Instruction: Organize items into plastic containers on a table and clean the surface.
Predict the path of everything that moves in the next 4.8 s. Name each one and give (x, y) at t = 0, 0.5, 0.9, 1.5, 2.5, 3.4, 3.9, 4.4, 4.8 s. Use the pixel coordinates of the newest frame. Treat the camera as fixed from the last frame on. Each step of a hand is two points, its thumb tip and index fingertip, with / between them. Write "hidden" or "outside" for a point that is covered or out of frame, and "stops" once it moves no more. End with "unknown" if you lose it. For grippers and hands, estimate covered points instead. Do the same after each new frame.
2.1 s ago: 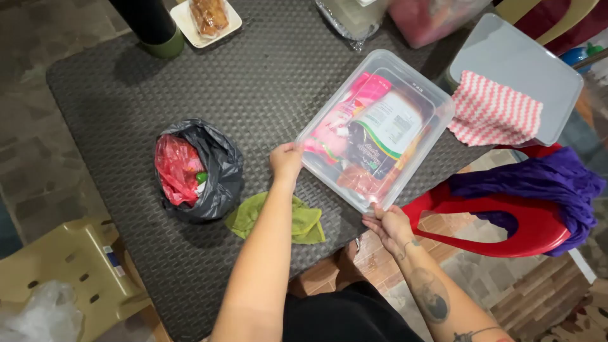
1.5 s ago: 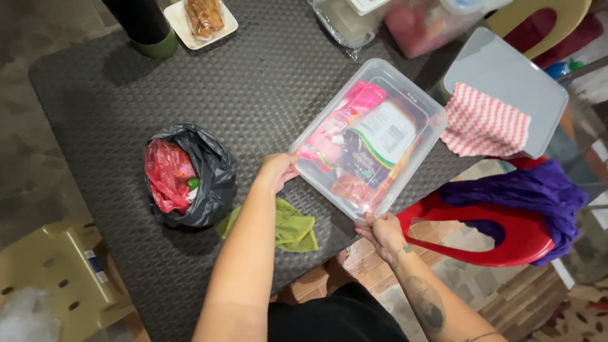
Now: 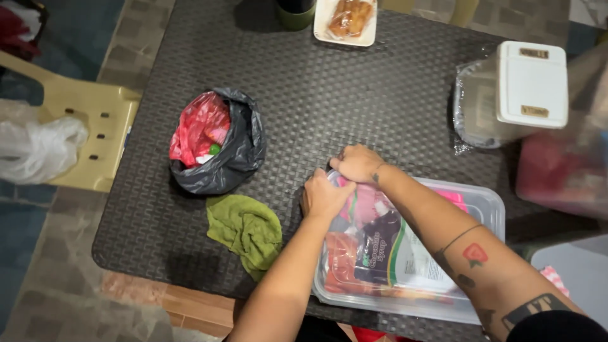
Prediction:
pink and white striped cloth: (554, 280) (554, 280) (554, 280) (554, 280) (554, 280) (554, 280) (554, 280) outside (556, 322)
left hand: (356, 183)/(327, 179) (357, 188)/(326, 181) (351, 185)/(314, 160) (333, 234)/(317, 245) (332, 219)/(316, 223) stops
right hand: (333, 162)/(341, 170) (331, 164)/(335, 167) (313, 156)/(326, 166) (311, 158)/(324, 168) (349, 146)/(355, 149) (414, 164)/(423, 176) (430, 174)/(432, 182) (528, 284)/(565, 276) (577, 305)/(592, 293)

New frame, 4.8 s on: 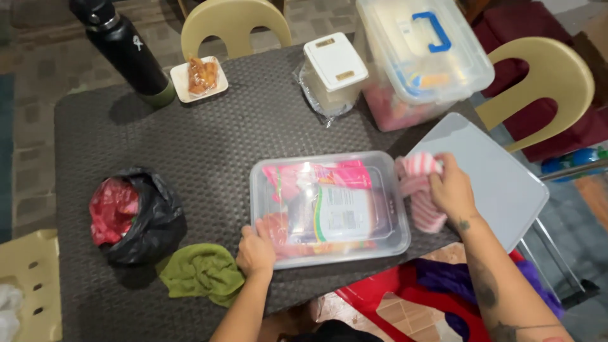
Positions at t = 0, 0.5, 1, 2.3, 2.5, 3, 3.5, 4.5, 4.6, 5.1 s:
pink and white striped cloth: (422, 190) (297, 220) (380, 223) (428, 236) stops
left hand: (260, 222)/(254, 235) (259, 227)/(257, 234) (256, 221)/(254, 226) (258, 222)/(252, 223) (258, 223)/(252, 223) (259, 220)/(255, 222) (266, 221)/(259, 231) stops
right hand: (432, 173)/(436, 161) (256, 228)/(258, 206) (345, 220)/(358, 198) (326, 264)/(320, 266) (318, 251)/(315, 250) (297, 255)/(296, 259) (297, 251)/(293, 253) (246, 167)/(255, 163) stops

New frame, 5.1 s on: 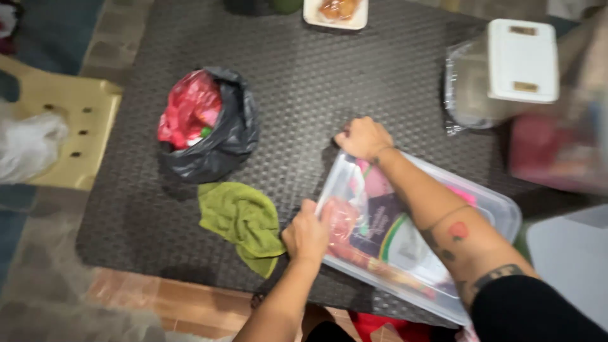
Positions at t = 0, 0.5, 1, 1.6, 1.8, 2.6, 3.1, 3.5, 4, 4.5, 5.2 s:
clear plastic container: (416, 234) (417, 232) (425, 232) (426, 231) (424, 230) (439, 238) (434, 243) (435, 245) (431, 253) (423, 249) (411, 245)
clear plastic lid: (417, 233) (418, 231) (425, 231) (426, 230) (424, 229) (439, 237) (435, 241) (435, 243) (432, 251) (424, 246) (412, 243)
left hand: (333, 203)/(315, 212) (337, 209)/(313, 215) (391, 253)/(394, 210) (409, 268)/(392, 205) (404, 269)/(388, 203) (405, 272)/(389, 208) (404, 272)/(389, 209) (405, 270)/(391, 208) (379, 237)/(373, 211) (315, 212)/(309, 207) (323, 248)/(322, 245)
right hand: (342, 139)/(346, 137) (412, 155)/(421, 171) (410, 155)/(415, 167) (465, 178)/(471, 194) (466, 179)/(469, 192) (492, 201)/(511, 187) (461, 275)/(487, 256) (461, 278)/(484, 260) (471, 280)/(505, 267) (474, 286)/(508, 271) (469, 308)/(454, 298)

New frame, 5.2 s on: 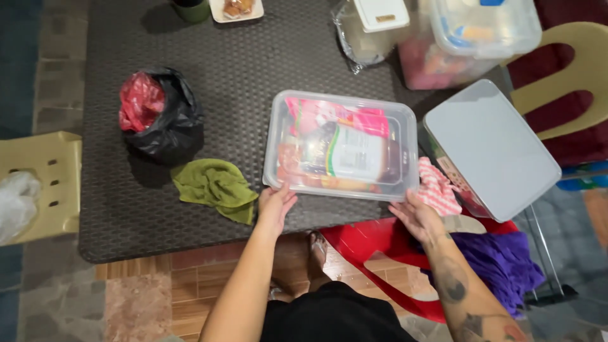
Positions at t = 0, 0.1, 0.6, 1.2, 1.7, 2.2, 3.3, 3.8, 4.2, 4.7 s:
clear plastic container: (341, 147) (341, 148) (339, 146) (346, 148) (346, 148) (346, 148) (346, 148) (346, 148) (334, 190) (332, 189)
clear plastic lid: (341, 145) (341, 146) (339, 145) (346, 146) (346, 146) (346, 146) (346, 146) (346, 146) (334, 187) (333, 186)
container with grey lid: (490, 150) (490, 150) (490, 150) (490, 150) (486, 151) (499, 153) (342, 134) (347, 128) (343, 127) (338, 129)
left hand: (285, 183)/(286, 184) (286, 184)/(287, 183) (308, 186)/(309, 189) (349, 194)/(347, 200) (374, 182)/(368, 180) (456, 110)/(438, 106) (300, 148)/(270, 145) (259, 170)/(258, 167) (270, 180)/(270, 179) (272, 179)/(272, 179)
right hand: (411, 192)/(401, 191) (407, 191)/(398, 191) (401, 187)/(394, 189) (506, 199)/(536, 212) (506, 195)/(493, 190) (550, 188)/(529, 188) (408, 145)/(419, 148) (413, 187)/(405, 190) (399, 189)/(393, 189) (396, 190)/(390, 191)

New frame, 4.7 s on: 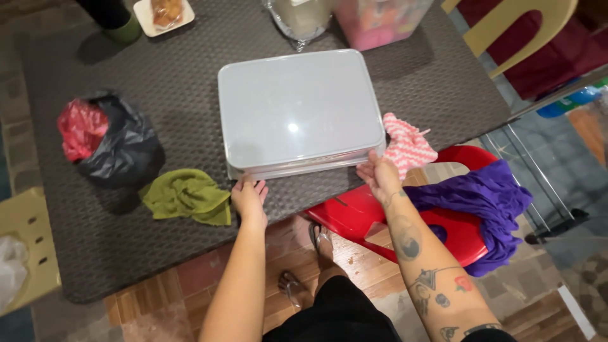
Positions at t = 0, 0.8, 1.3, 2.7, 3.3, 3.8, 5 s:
clear plastic container: (308, 167) (314, 170) (315, 170) (316, 177) (315, 174) (345, 156) (383, 158)
clear plastic lid: (308, 164) (314, 167) (315, 167) (316, 174) (371, 122) (361, 126) (383, 152)
container with grey lid: (300, 109) (305, 113) (306, 112) (310, 118) (300, 123) (291, 122) (307, 132)
left hand: (247, 175)/(249, 175) (254, 178)/(252, 179) (269, 174)/(267, 179) (249, 180)/(251, 180) (214, 162)/(215, 161) (219, 161)/(222, 163) (229, 112)/(224, 112)
right hand: (372, 152)/(367, 155) (374, 155)/(375, 157) (366, 156)/(364, 160) (384, 159)/(378, 160) (376, 154)/(374, 156) (377, 149)/(381, 151) (362, 71)/(362, 75)

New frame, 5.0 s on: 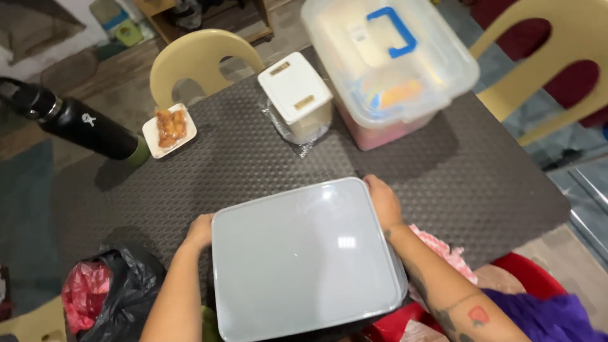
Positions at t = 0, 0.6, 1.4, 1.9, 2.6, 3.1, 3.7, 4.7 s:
clear plastic container: (399, 280) (360, 272) (306, 260) (306, 260) (314, 259) (309, 255) stops
clear plastic lid: (398, 272) (359, 266) (306, 258) (306, 258) (313, 258) (428, 188) (466, 204) (450, 213)
container with grey lid: (304, 258) (307, 257) (493, 209) (497, 188) stops
brown and white chocolate syrup pouch: hidden hidden (301, 265) (301, 265) (301, 265) (301, 265) (310, 265) (313, 260)
left hand: (227, 224)/(223, 220) (210, 236)/(228, 254) (414, 176)/(402, 183) (404, 175)/(396, 160) (238, 232)/(228, 229) (227, 206)/(244, 195) (293, 251)/(270, 250) (253, 220)/(249, 219)
right hand: (362, 185)/(363, 185) (381, 205)/(376, 225) (561, 210)/(575, 222) (531, 210)/(557, 200) (394, 240)/(396, 254) (564, 212)/(556, 218) (528, 217)/(555, 217) (337, 200)/(345, 197)

